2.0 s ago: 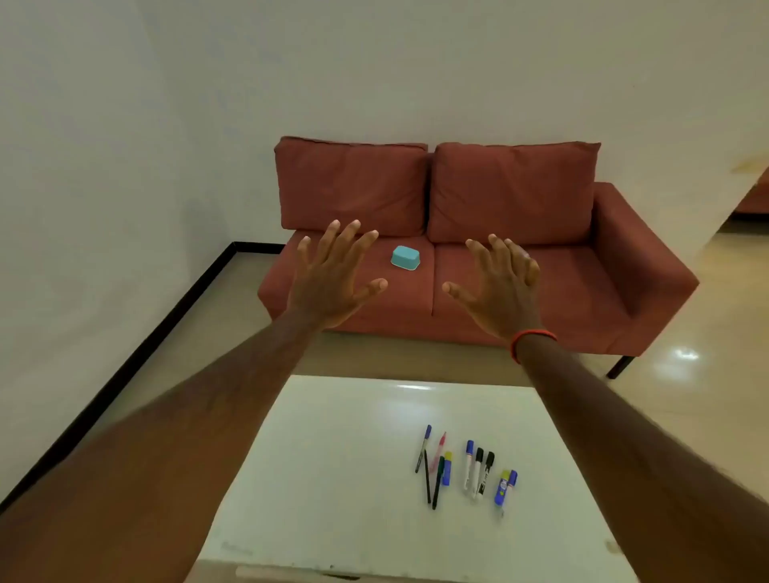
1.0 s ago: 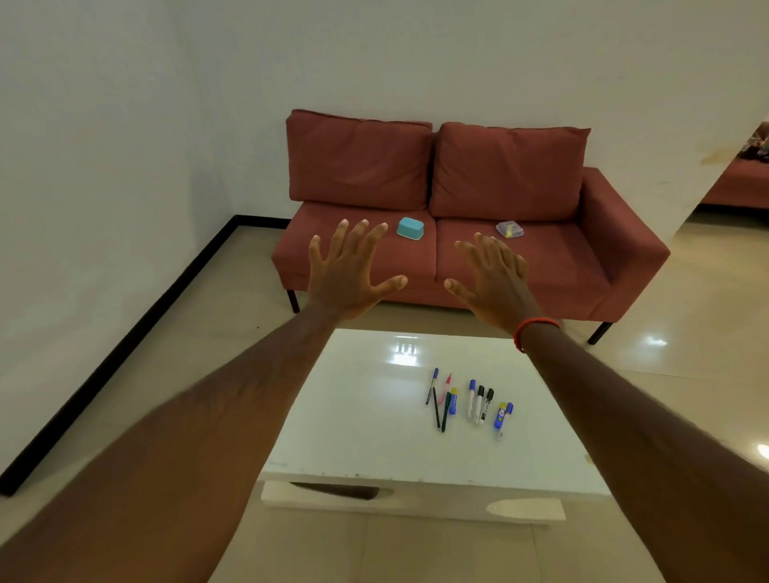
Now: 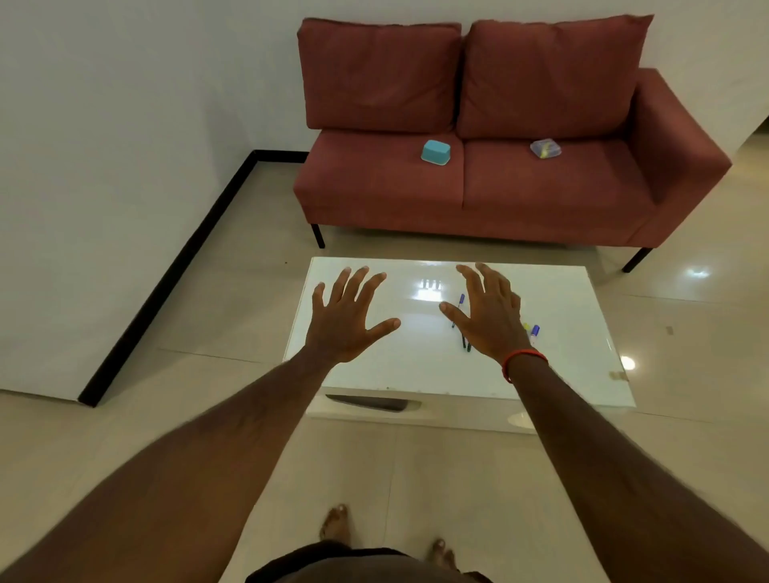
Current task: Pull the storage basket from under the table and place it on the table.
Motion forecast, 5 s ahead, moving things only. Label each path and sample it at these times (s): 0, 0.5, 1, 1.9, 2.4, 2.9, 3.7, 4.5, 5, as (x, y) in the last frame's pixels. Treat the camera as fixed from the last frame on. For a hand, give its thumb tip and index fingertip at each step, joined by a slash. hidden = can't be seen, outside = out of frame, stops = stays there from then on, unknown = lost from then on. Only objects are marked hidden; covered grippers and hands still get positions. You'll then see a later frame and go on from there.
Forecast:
gray perforated storage basket: (373, 402) (373, 402) (373, 402) (373, 402) (371, 412) (371, 421) (369, 442) (366, 416) (358, 352)
pink compartment desk organizer: hidden hidden hidden hidden hidden (389, 408) (385, 423) (379, 392) (371, 340)
left hand: (396, 319)/(380, 276) (349, 342)/(341, 307) (335, 403)/(330, 372) (349, 421)/(340, 407) unknown
right hand: (445, 305)/(463, 271) (371, 343)/(389, 314) (351, 377)/(369, 363) (372, 424)/(384, 418) unknown

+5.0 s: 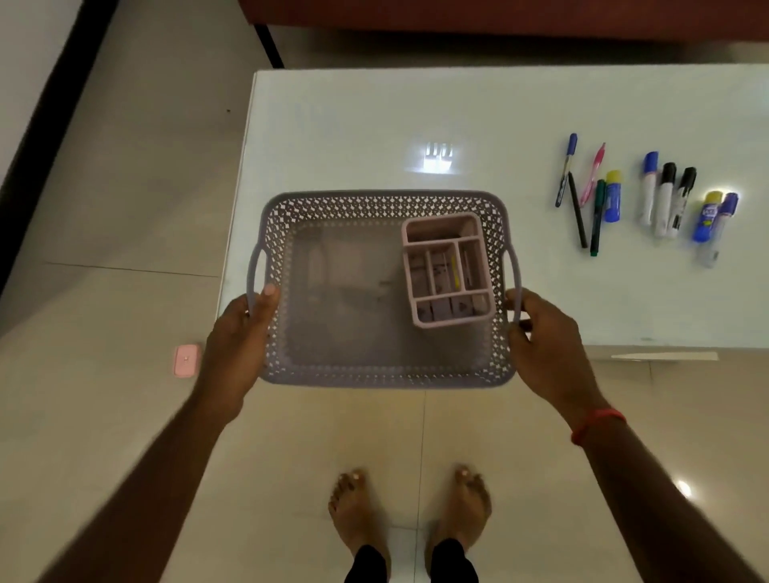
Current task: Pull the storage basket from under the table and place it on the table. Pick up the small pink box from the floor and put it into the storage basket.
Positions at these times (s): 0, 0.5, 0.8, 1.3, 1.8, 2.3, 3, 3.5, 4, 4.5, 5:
gray perforated storage basket: (384, 288) (390, 245) stops
pink compartment desk organizer: (447, 270) (446, 226) (444, 226) (467, 254) stops
left hand: (271, 282)/(281, 299) (302, 246)/(279, 241) (316, 287)/(269, 259) (326, 321)/(275, 285) (337, 333)/(286, 279) (306, 369)/(241, 252) unknown
right hand: (504, 320)/(492, 299) (495, 265)/(512, 223) (443, 272)/(438, 235) (469, 306)/(462, 268) (464, 319)/(485, 263) (484, 344)/(520, 250) unknown

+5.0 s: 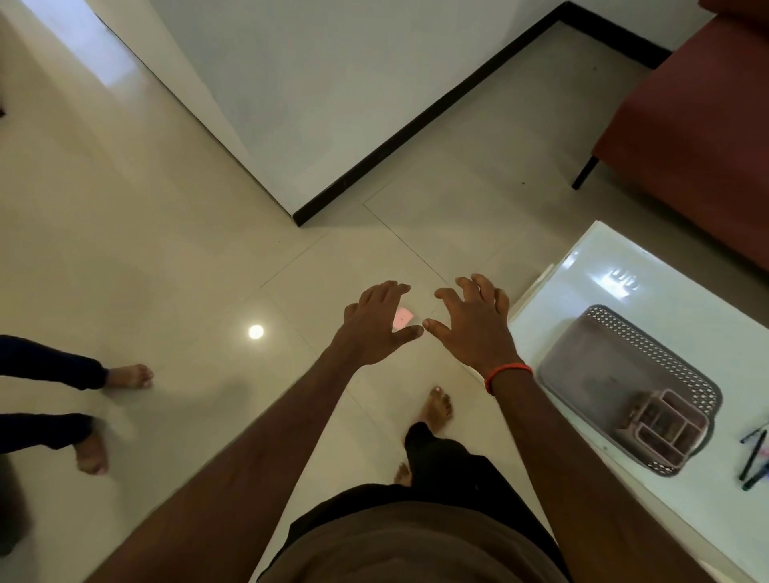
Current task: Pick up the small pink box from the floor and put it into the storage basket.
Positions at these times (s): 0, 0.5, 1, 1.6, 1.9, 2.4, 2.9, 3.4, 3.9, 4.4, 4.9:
small pink box: (402, 319) (402, 319) (402, 319) (402, 319) (402, 318) (398, 321) (402, 310) (441, 295) (537, 315) (587, 355) (575, 358)
left hand: (421, 327)/(405, 286) (401, 287)/(386, 256) (378, 302)/(373, 273) (388, 318)/(386, 298) (393, 318)/(389, 303) (393, 316)/(391, 308) (394, 302)/(394, 297) (432, 289)/(432, 283) (526, 306)/(529, 298) (578, 346)/(578, 338) (569, 347)/(572, 342)
right hand: (426, 318)/(440, 294) (405, 283)/(418, 261) (393, 293)/(407, 276) (397, 314)/(407, 304) (398, 319)/(409, 309) (398, 322)/(407, 310) (392, 310)/(413, 294) (426, 301)/(448, 280) (521, 315)/(555, 301) (570, 350)/(605, 347) (552, 359)/(584, 358)

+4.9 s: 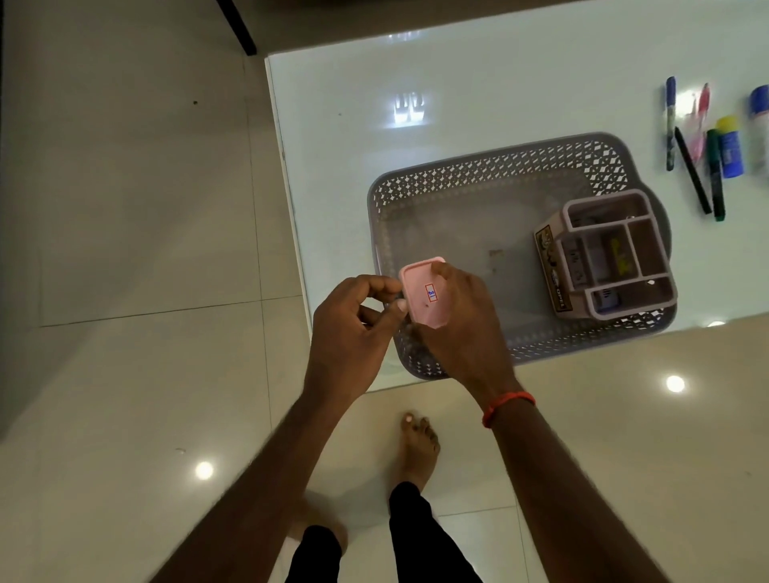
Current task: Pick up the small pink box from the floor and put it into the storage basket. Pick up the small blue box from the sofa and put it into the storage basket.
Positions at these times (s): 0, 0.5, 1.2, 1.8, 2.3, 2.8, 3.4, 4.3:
small pink box: (427, 291) (422, 316) stops
left hand: (399, 298)/(396, 285) (392, 300)/(391, 294) (298, 349)/(280, 268) unknown
right hand: (405, 320)/(437, 270) (415, 351)/(430, 298) (336, 339)/(369, 267) unknown

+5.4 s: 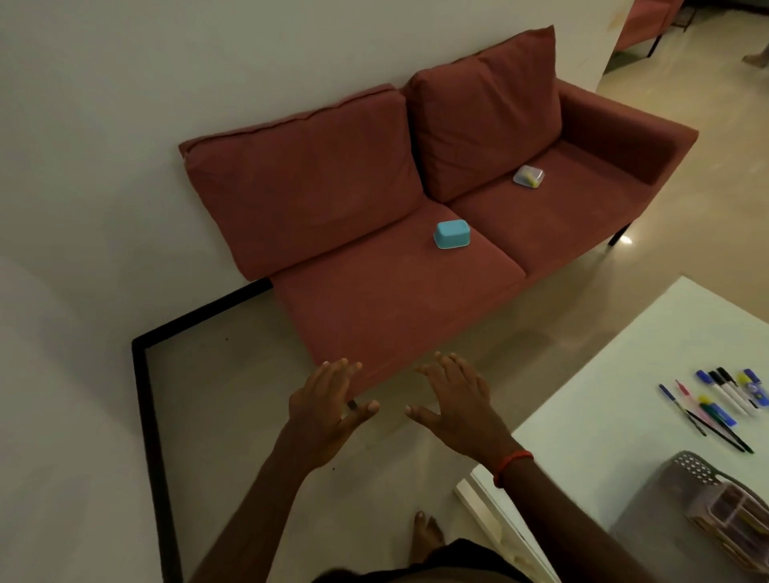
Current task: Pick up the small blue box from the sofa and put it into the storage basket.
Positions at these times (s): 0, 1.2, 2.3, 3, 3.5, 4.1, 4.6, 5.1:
small blue box with white lid: (452, 234) (452, 234) (452, 234) (452, 234) (462, 221) (521, 196) (584, 201) (644, 236)
left hand: (375, 401)/(356, 358) (433, 260)/(434, 237) (470, 208)/(461, 203) (449, 222)/(431, 230) (441, 203)/(451, 216) (501, 178)/(507, 194) (575, 176)/(584, 191) (657, 206)/(643, 216)
right hand: (406, 404)/(417, 363) (423, 268)/(442, 248) (469, 195)/(472, 202) (465, 222)/(468, 220) (481, 202)/(477, 221) (537, 175)/(546, 176) (585, 197)/(613, 195) (629, 250)/(663, 249)

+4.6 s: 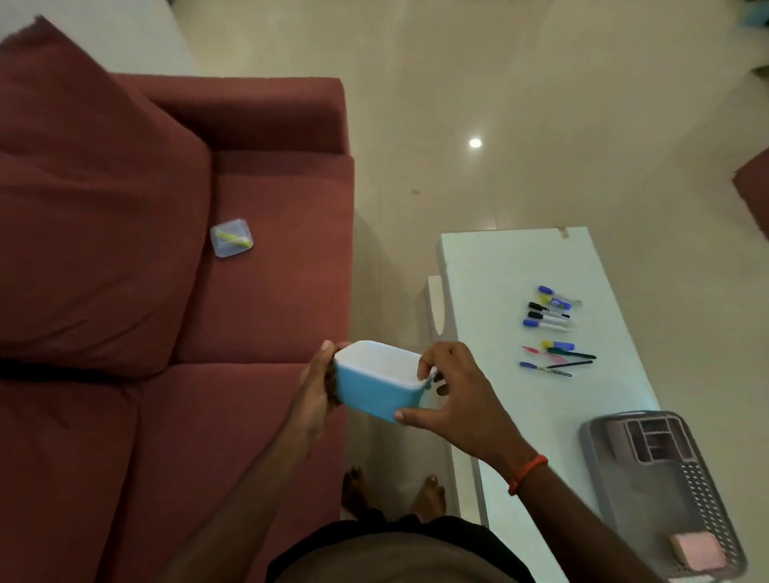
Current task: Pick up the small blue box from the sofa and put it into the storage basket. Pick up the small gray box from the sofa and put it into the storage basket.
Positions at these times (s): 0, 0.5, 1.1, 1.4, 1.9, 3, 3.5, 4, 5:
small blue box with white lid: (381, 380) (479, 381) (541, 368) (578, 369) (603, 460) (684, 555) (668, 555) (660, 549) (660, 549)
left hand: (333, 344)/(362, 352) (462, 331)/(459, 352) (537, 346)/(521, 346) (586, 347)/(563, 341) (612, 435)/(598, 420) (665, 532)/(631, 523) (567, 502)/(556, 487) (627, 492)/(609, 480) (473, 320)/(468, 306)
right hand: (395, 416)/(420, 376) (501, 436)/(526, 402) (548, 394)/(584, 340) (571, 376)/(618, 352) (580, 474)/(648, 452) (685, 538)/(720, 578) (666, 530)/(691, 579) (641, 537)/(656, 545) (507, 349)/(519, 342)

